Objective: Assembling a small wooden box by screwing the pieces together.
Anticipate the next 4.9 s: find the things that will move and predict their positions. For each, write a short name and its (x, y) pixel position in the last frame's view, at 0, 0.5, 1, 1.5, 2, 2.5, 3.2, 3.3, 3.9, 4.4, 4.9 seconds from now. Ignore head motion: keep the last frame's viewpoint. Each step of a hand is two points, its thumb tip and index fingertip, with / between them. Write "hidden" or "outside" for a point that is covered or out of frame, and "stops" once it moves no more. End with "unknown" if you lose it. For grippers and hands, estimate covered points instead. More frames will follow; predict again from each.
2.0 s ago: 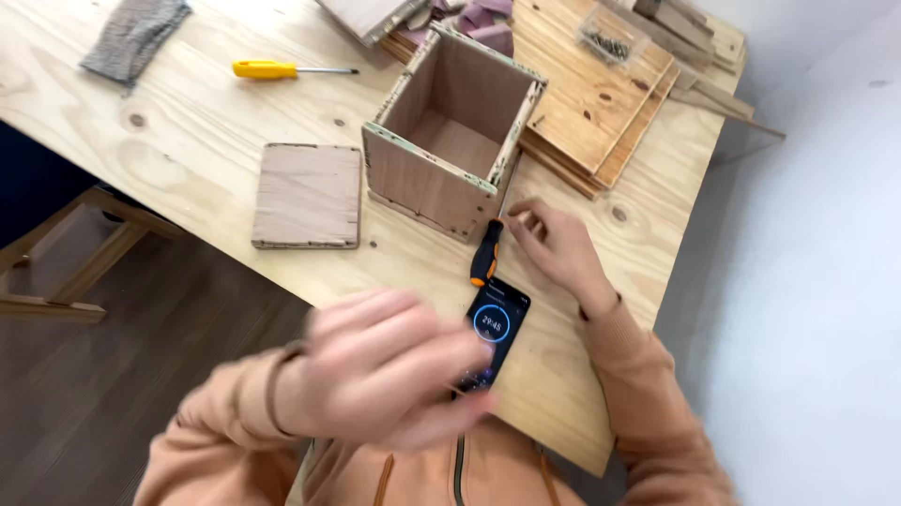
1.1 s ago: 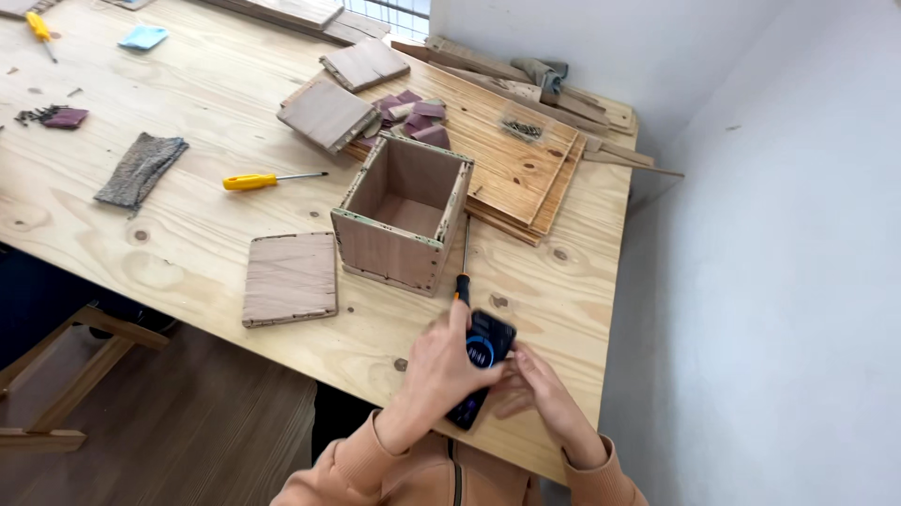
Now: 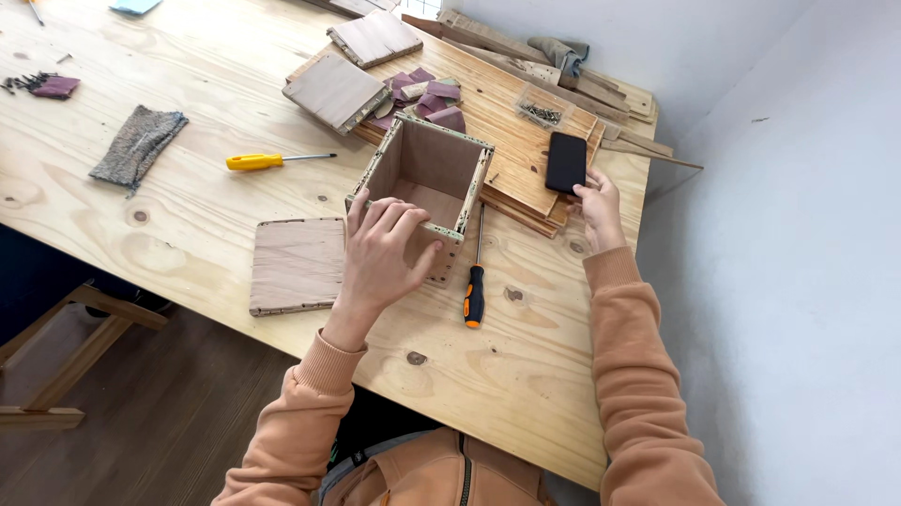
black smartphone: (566, 163) (565, 157) (544, 166) stops
open plywood box: (422, 190) (416, 189) (414, 193) (414, 206) (416, 208) (408, 183) (406, 189) (408, 191) (407, 192) (414, 216) (407, 199)
black and orange screwdriver: (476, 274) (476, 274) (475, 274) (494, 286) (528, 275) (534, 297) (522, 315) (523, 318) (526, 319) (526, 335) (532, 311)
left hand: (438, 245)/(427, 220) (442, 248)/(427, 220) (455, 246)/(441, 222) (480, 226)/(466, 208) (409, 245)/(429, 207) (438, 249)/(440, 216) (452, 236)/(446, 222) (451, 233)/(446, 219) (453, 238)/(448, 215) (456, 261)/(451, 242) (451, 248)/(444, 232)
right hand: (574, 183)/(589, 171) (581, 183)/(593, 177) (465, 295)/(488, 260) (495, 297)/(509, 271) (545, 289)/(540, 269) (573, 332)/(572, 304) (558, 330)/(554, 322) (558, 328)/(553, 320) (558, 329)/(553, 320) (558, 351)/(555, 340) (571, 336)/(588, 328)

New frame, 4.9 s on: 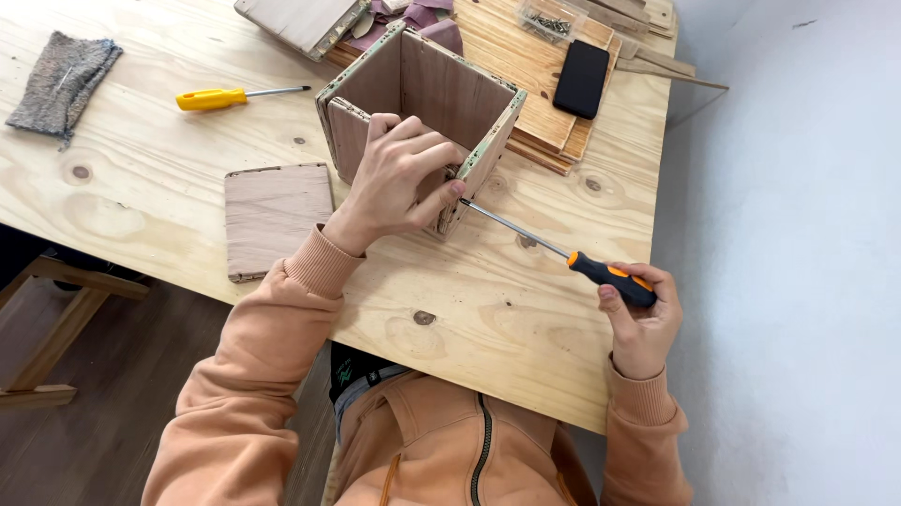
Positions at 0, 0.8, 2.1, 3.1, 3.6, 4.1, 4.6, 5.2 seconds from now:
open plywood box: (420, 124) (417, 120) (417, 112) (417, 117) (418, 115) (418, 114) (420, 114) (444, 126)
black and orange screwdriver: (572, 259) (568, 258) (571, 253) (570, 256) (570, 257) (568, 257) (567, 260) (613, 251)
left hand: (469, 189)/(458, 170) (470, 180)/(458, 163) (452, 206)/(453, 161) (468, 172)/(455, 164) (471, 171)/(451, 164) (470, 171)/(456, 160) (464, 199)/(455, 159) (374, 87)/(377, 91)
right hand: (604, 283)/(622, 273) (624, 280)/(624, 267) (629, 275)/(624, 265) (630, 275)/(646, 270) (622, 281)/(637, 272) (615, 278)/(608, 269) (619, 279)/(606, 277) (659, 274)/(648, 267)

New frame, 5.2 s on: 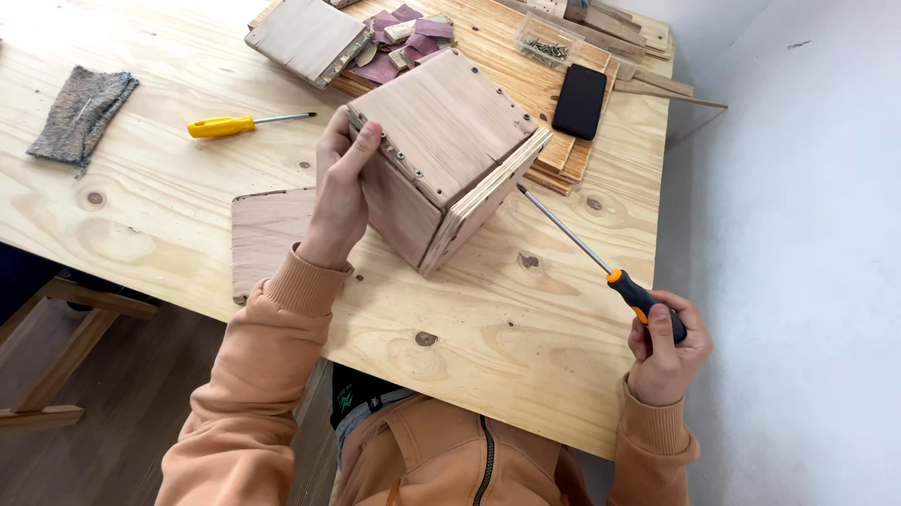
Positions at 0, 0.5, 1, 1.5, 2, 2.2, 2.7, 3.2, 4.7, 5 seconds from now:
black and orange screwdriver: (614, 277) (605, 267) (620, 270) (590, 284) (566, 300) (565, 309) stops
left hand: (375, 122)/(379, 125) (383, 136)/(376, 136) (427, 119)/(422, 110) (412, 180)/(374, 143) (420, 198)/(347, 154) (431, 213)/(363, 136) (448, 249)/(399, 158) (444, 251)/(400, 157) (443, 252)/(425, 175) (444, 252)/(425, 175)
right hand: (661, 301)/(649, 293) (648, 297)/(641, 286) (660, 298)/(655, 290) (632, 304)/(630, 293) (605, 319)/(605, 308) (612, 326)/(599, 318) (605, 333)/(595, 324) (614, 333)/(598, 320) (611, 333)/(627, 313) (619, 337)/(630, 316)

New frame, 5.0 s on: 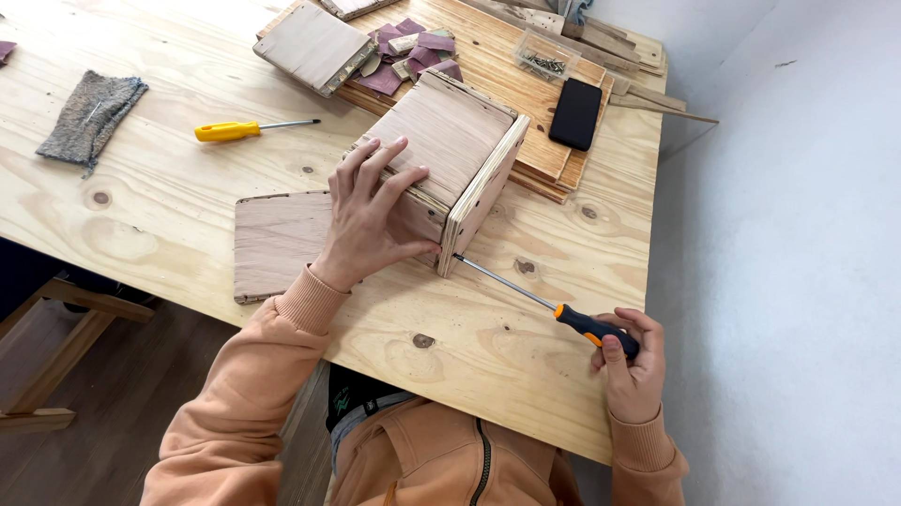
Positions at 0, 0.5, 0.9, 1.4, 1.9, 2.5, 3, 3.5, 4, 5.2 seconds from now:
left hand: (442, 250)/(425, 174) (444, 250)/(426, 176) (443, 249)/(425, 174) (445, 249)/(426, 175) (444, 249)/(426, 175) (445, 249)/(425, 177) (443, 252)/(429, 180) (427, 238)/(431, 182) (435, 247)/(428, 183) (457, 253)/(460, 247)
right hand: (612, 337)/(623, 317) (607, 341)/(639, 318) (604, 339)/(629, 315) (609, 337)/(627, 318) (615, 342)/(634, 317) (615, 340)/(625, 322) (617, 335)/(631, 315) (606, 342)/(633, 320) (619, 341)/(636, 326) (611, 346)/(630, 334)

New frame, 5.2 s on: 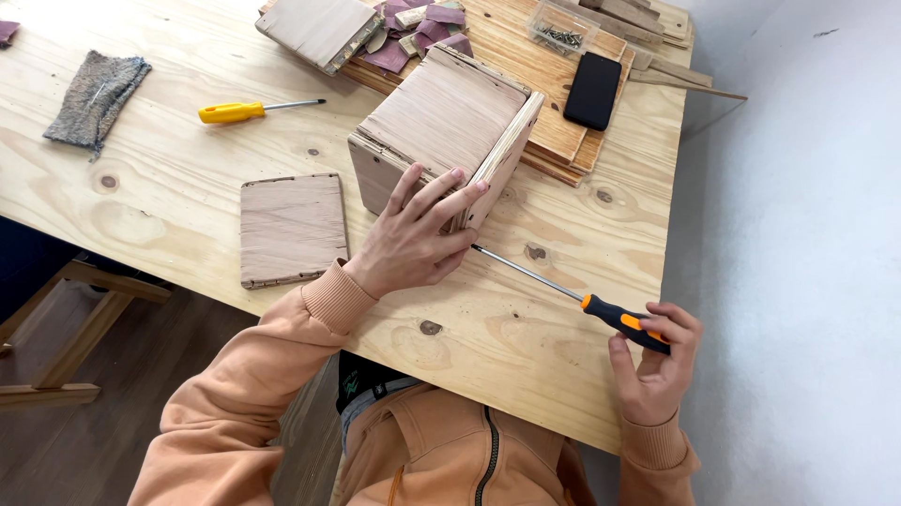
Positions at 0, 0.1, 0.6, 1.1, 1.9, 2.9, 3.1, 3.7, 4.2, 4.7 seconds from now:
open plywood box: (446, 142) (446, 143) (445, 143) (445, 141) (443, 141) (441, 140) (442, 142) (442, 145) (442, 145) (450, 163)
black and orange screwdriver: (584, 302) (582, 304) (584, 302) (585, 300) (567, 293) (560, 295) (561, 296) (565, 288) (568, 309) (568, 309)
small dark screw: (473, 246) (472, 246) (471, 247) (474, 246) hidden hidden hidden hidden (586, 154) (592, 150)
left hand: (468, 240)/(471, 234) (468, 239)/(469, 235) (467, 237)/(468, 234) (471, 239)/(473, 230) (470, 237)/(472, 239) (469, 235)/(473, 236) (470, 239)/(472, 243) (559, 305)/(547, 315) (518, 249)/(515, 236) (475, 216)/(457, 174)
right hand: (627, 338)/(648, 326) (632, 335)/(642, 325) (634, 337)/(641, 320) (629, 332)/(642, 317) (585, 327)/(597, 310) (581, 325)/(583, 317) (583, 327)/(584, 317) (570, 326)/(568, 308) (587, 160)/(588, 158) (591, 148)/(591, 136)

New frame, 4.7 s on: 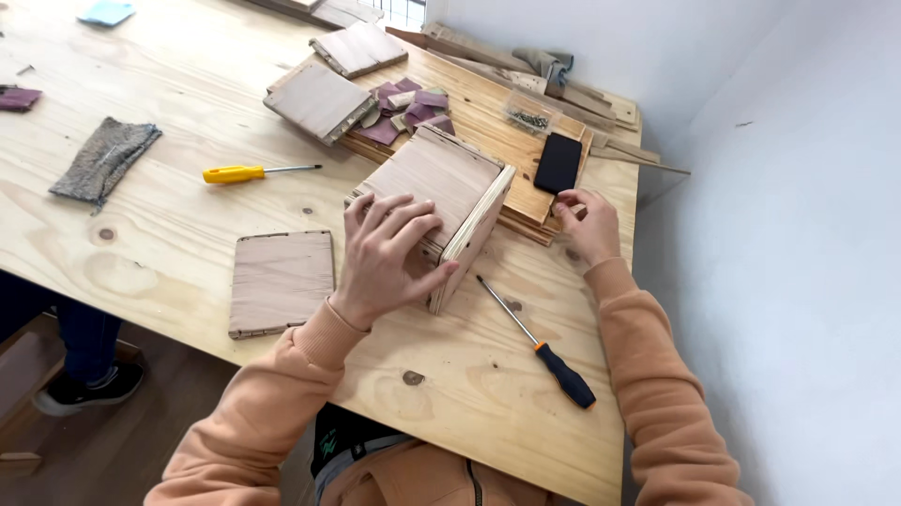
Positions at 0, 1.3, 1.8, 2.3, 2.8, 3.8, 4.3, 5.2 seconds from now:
open plywood box: (432, 211) (430, 199) stops
black and orange screwdriver: (541, 347) (536, 326) (561, 323) (554, 318) (557, 316) (561, 313) (562, 314) (565, 321)
small dark screw: (558, 201) (538, 189) stops
left hand: (455, 257)/(439, 221) (457, 266)/(446, 217) (458, 261)/(454, 223) stops
right hand: (559, 200)/(558, 189) (540, 346)/(562, 294) (592, 355)/(606, 339) (590, 350)/(597, 333) (614, 351)/(638, 331) (616, 359)/(637, 334) (611, 349)/(629, 334) (622, 354)/(637, 340)

